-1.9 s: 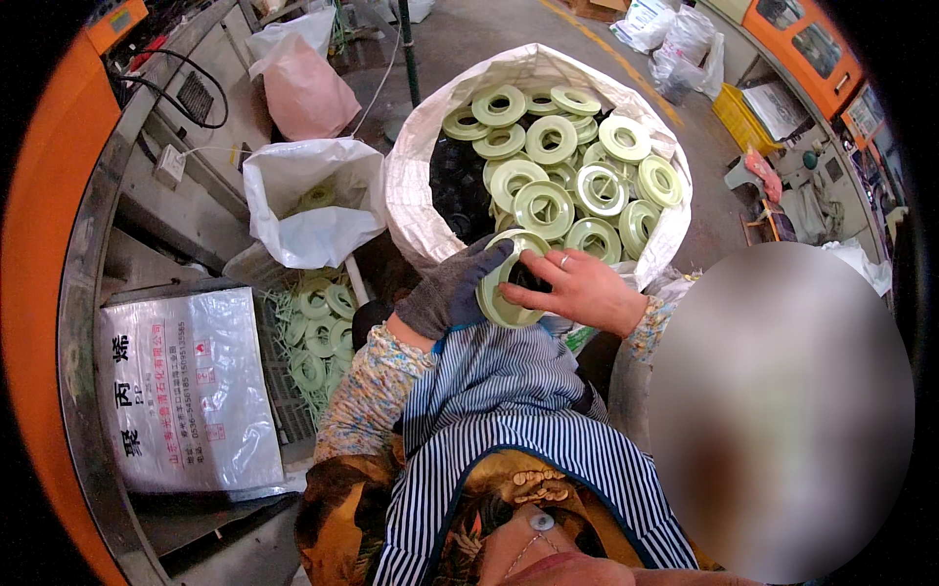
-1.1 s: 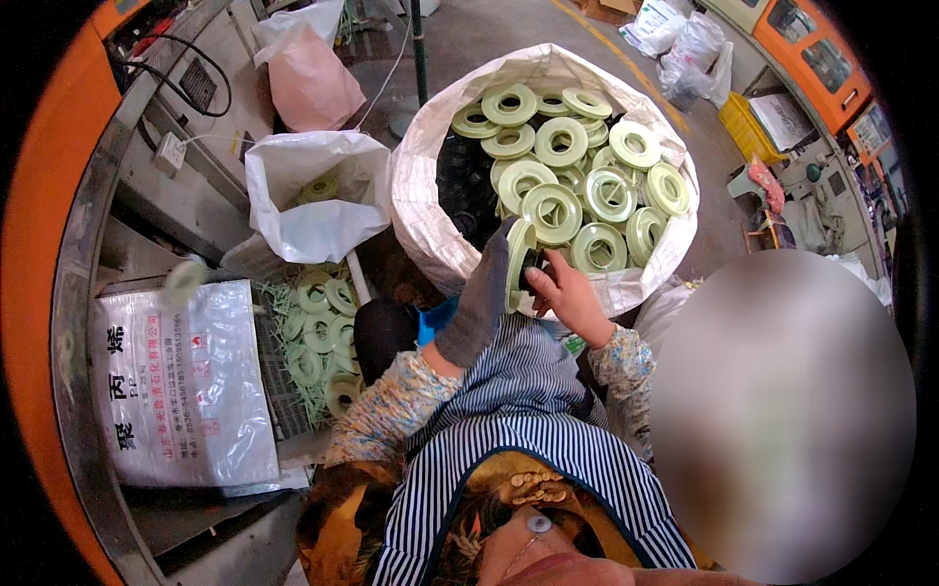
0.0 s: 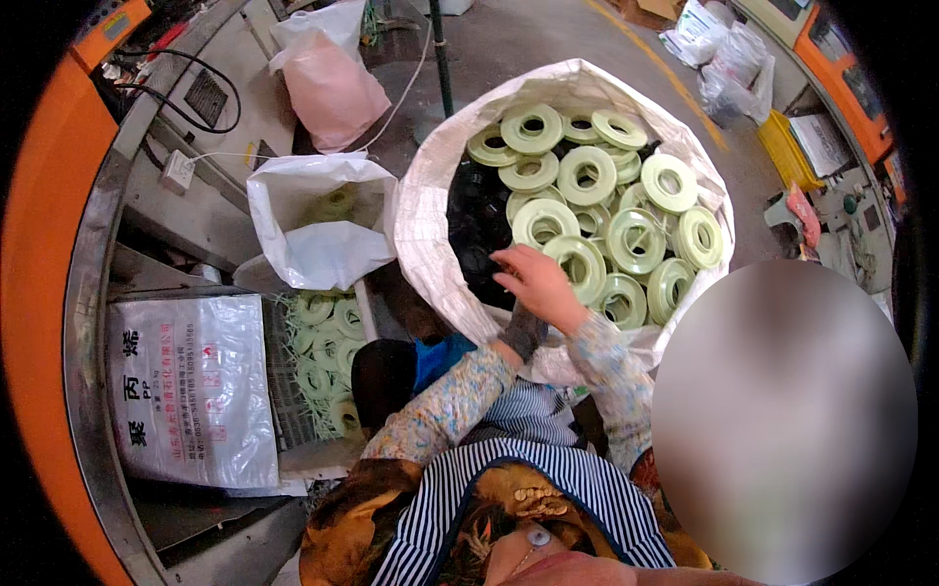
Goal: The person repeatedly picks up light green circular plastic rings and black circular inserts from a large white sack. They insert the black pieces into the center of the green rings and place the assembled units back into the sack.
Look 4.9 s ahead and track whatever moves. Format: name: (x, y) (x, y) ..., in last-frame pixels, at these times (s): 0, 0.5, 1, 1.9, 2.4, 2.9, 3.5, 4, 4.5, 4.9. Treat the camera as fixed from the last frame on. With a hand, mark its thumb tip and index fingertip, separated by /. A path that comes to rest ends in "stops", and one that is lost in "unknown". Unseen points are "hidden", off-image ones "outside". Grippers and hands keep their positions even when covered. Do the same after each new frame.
light green plastic ring: (574, 270) (562, 304) (542, 303) (501, 300) (497, 332) (507, 328) (619, 327) hidden hidden hidden
black round insert: hidden hidden hidden (513, 297) (515, 329) (532, 321) (619, 322) hidden hidden hidden
light green plastic ring: (546, 229) (546, 229) (546, 229) (546, 229) (546, 229) (546, 229) (546, 229) (546, 229) (561, 244) (543, 217)
left hand: (546, 289)/(555, 283) (516, 307)/(536, 304) (519, 324)/(537, 311) (497, 306)/(509, 285) (492, 330)/(502, 304) (484, 335)/(503, 306) (522, 324)/(518, 291) (533, 259)/(530, 228) (538, 287)/(535, 271) (545, 265)/(535, 244)
right hand: (500, 280)/(496, 259) (462, 245)/(463, 219) (482, 264)/(487, 255) (510, 321)/(521, 296) (517, 352)/(506, 304) (512, 337)/(543, 300) (659, 347)/(638, 323) (533, 258)/(529, 241) (474, 234)/(481, 215) (482, 227)/(489, 223)

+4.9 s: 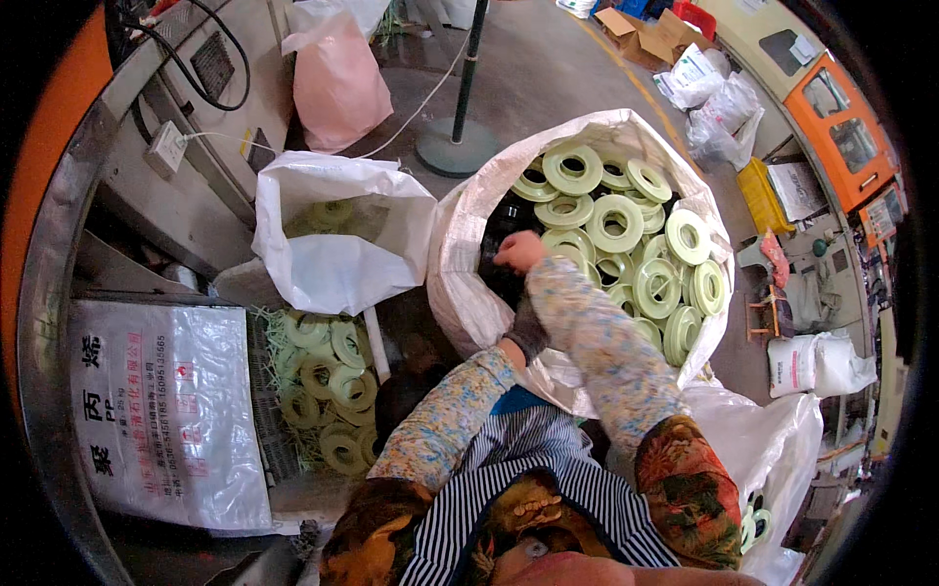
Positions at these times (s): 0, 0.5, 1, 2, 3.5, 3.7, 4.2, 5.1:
light green plastic ring: (566, 256) (567, 276) (578, 289) (819, 512) hidden hidden hidden hidden
black round insert: (502, 259) (583, 286) (594, 295) (822, 512) hidden hidden hidden hidden
light green plastic ring: hidden hidden hidden (575, 286) (587, 303) (587, 306) (577, 309) (589, 310)
left hand: (567, 304)/(556, 282) (554, 301)/(568, 274) (565, 312)/(577, 281) (555, 294)/(547, 281) (591, 315)/(579, 281) (587, 305)/(578, 279) (578, 299)/(571, 280) (590, 330)/(584, 294)
right hand: (508, 261)/(513, 257) (579, 312)/(589, 278) (583, 308)/(601, 279) (654, 310)/(643, 290) (607, 311)/(606, 280) (601, 335)/(606, 284) (584, 319)/(599, 298) (603, 311)/(599, 317)

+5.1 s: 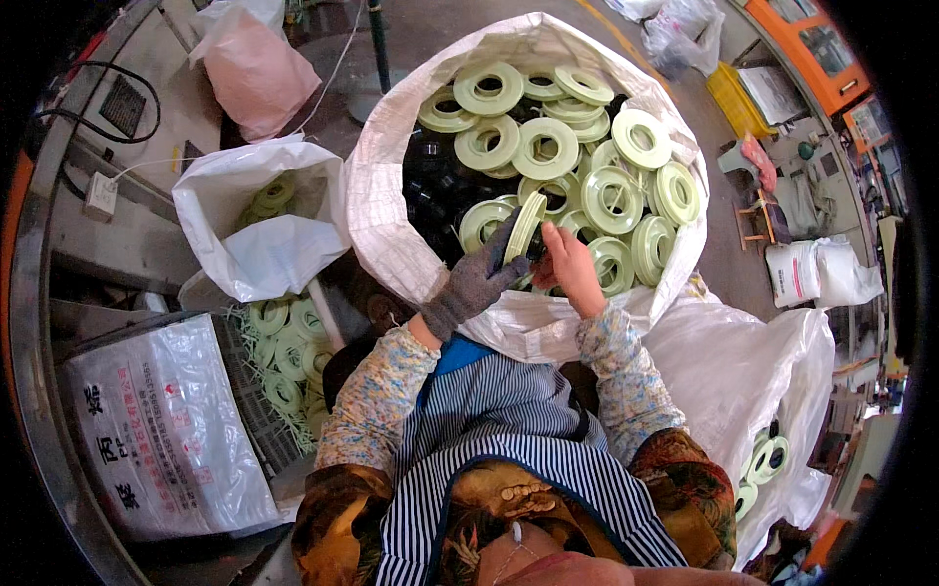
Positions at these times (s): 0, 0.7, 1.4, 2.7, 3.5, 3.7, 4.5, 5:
light green plastic ring: (487, 227) (487, 227) (495, 231) (481, 210) (482, 222) (489, 230) (509, 238) (504, 223)
black round insert: hidden hidden hidden (499, 212) (499, 224) (502, 229) (519, 230) (519, 228)
left hand: (521, 258)/(509, 218) (502, 245)/(492, 219) (492, 243)/(467, 225) (477, 220)/(464, 193) (473, 221)/(461, 200) (478, 222)/(467, 203) (490, 225)/(478, 207) (500, 230)/(485, 202)
right hand: (540, 232)/(541, 239) (556, 242)/(560, 221) (501, 217)/(496, 202) (498, 240)/(491, 184) (499, 217)/(515, 195) (504, 254)/(502, 207) (529, 228)/(545, 201) (521, 234)/(534, 204)

